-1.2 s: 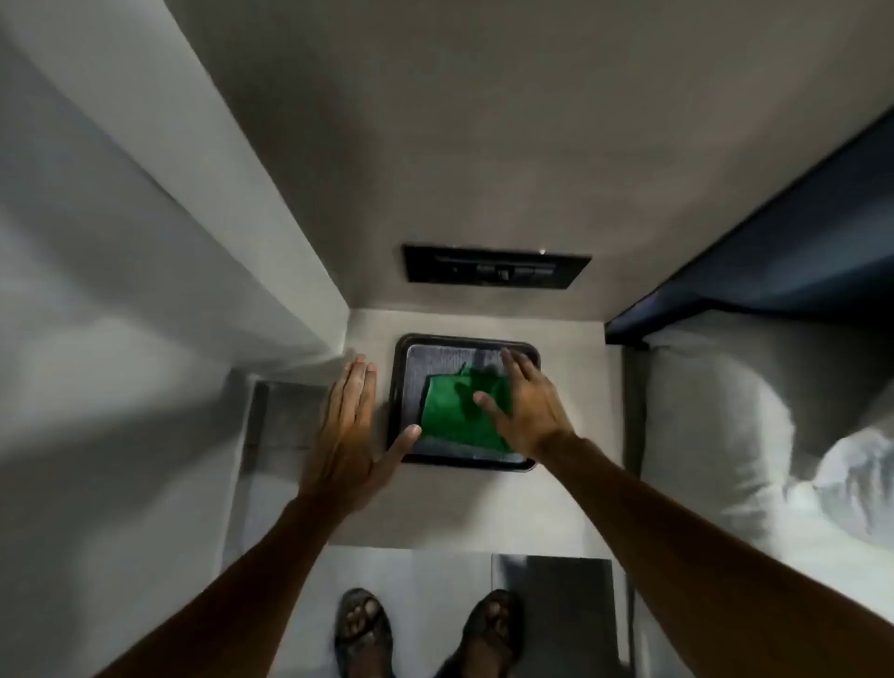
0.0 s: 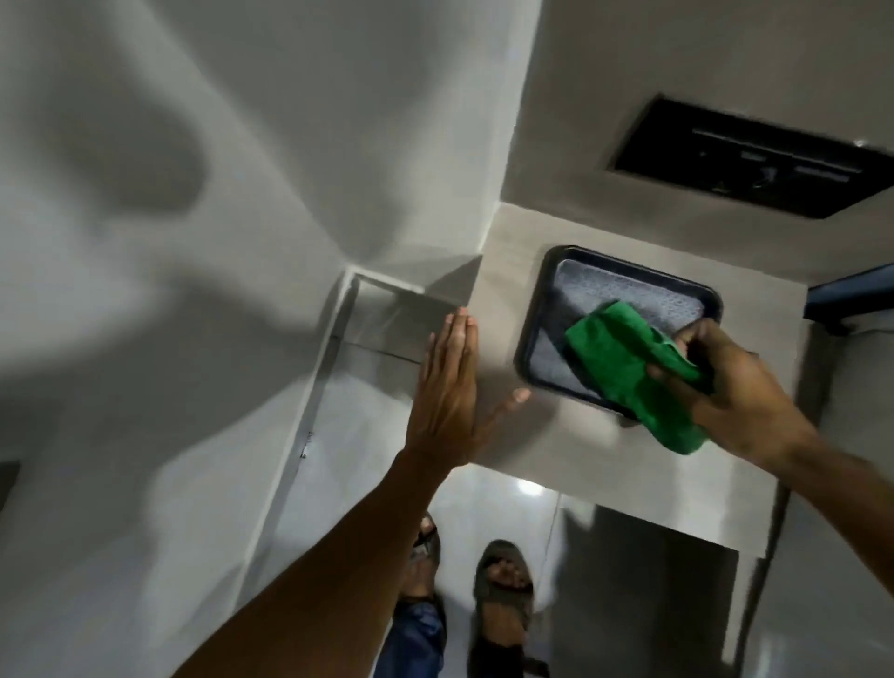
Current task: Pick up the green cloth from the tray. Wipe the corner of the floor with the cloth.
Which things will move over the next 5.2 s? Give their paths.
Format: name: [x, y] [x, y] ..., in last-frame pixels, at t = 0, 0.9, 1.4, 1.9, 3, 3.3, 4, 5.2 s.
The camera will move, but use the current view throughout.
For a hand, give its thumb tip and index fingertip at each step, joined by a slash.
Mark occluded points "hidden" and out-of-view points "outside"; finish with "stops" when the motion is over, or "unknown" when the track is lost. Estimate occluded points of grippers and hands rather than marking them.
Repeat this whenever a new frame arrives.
green cloth: [636, 370] [299, 445] [318, 472] [327, 444] [310, 488] [324, 450] [313, 481] [319, 448]
left hand: [518, 386]/[463, 320] [330, 534]/[291, 518] [335, 546]/[303, 541] [336, 547]/[297, 543] [338, 545]/[292, 544] stops
right hand: [655, 374]/[678, 363] [331, 441]/[324, 449] [327, 491]/[317, 467] [318, 461]/[310, 440] [315, 502]/[297, 487] [313, 475]/[305, 448] [314, 504]/[300, 481] [321, 470]/[308, 440]

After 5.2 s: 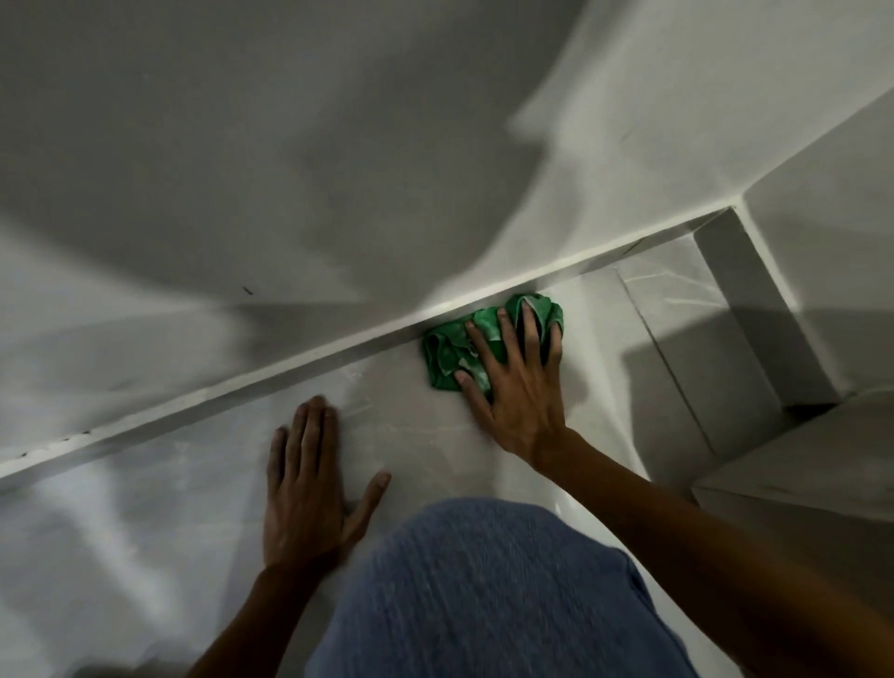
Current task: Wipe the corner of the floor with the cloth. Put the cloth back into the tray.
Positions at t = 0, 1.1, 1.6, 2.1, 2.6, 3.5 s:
green cloth: [492, 341] [498, 344] [524, 328] [413, 375] [426, 465] hidden
left hand: [380, 473]/[320, 409] [376, 466]/[320, 410] [375, 469]/[321, 408] [380, 476]/[319, 412] [355, 486]/[306, 430] unknown
right hand: [465, 368]/[483, 319] [481, 358]/[487, 321] [510, 344]/[511, 313] [396, 404]/[394, 368] [423, 470]/[419, 464] unknown

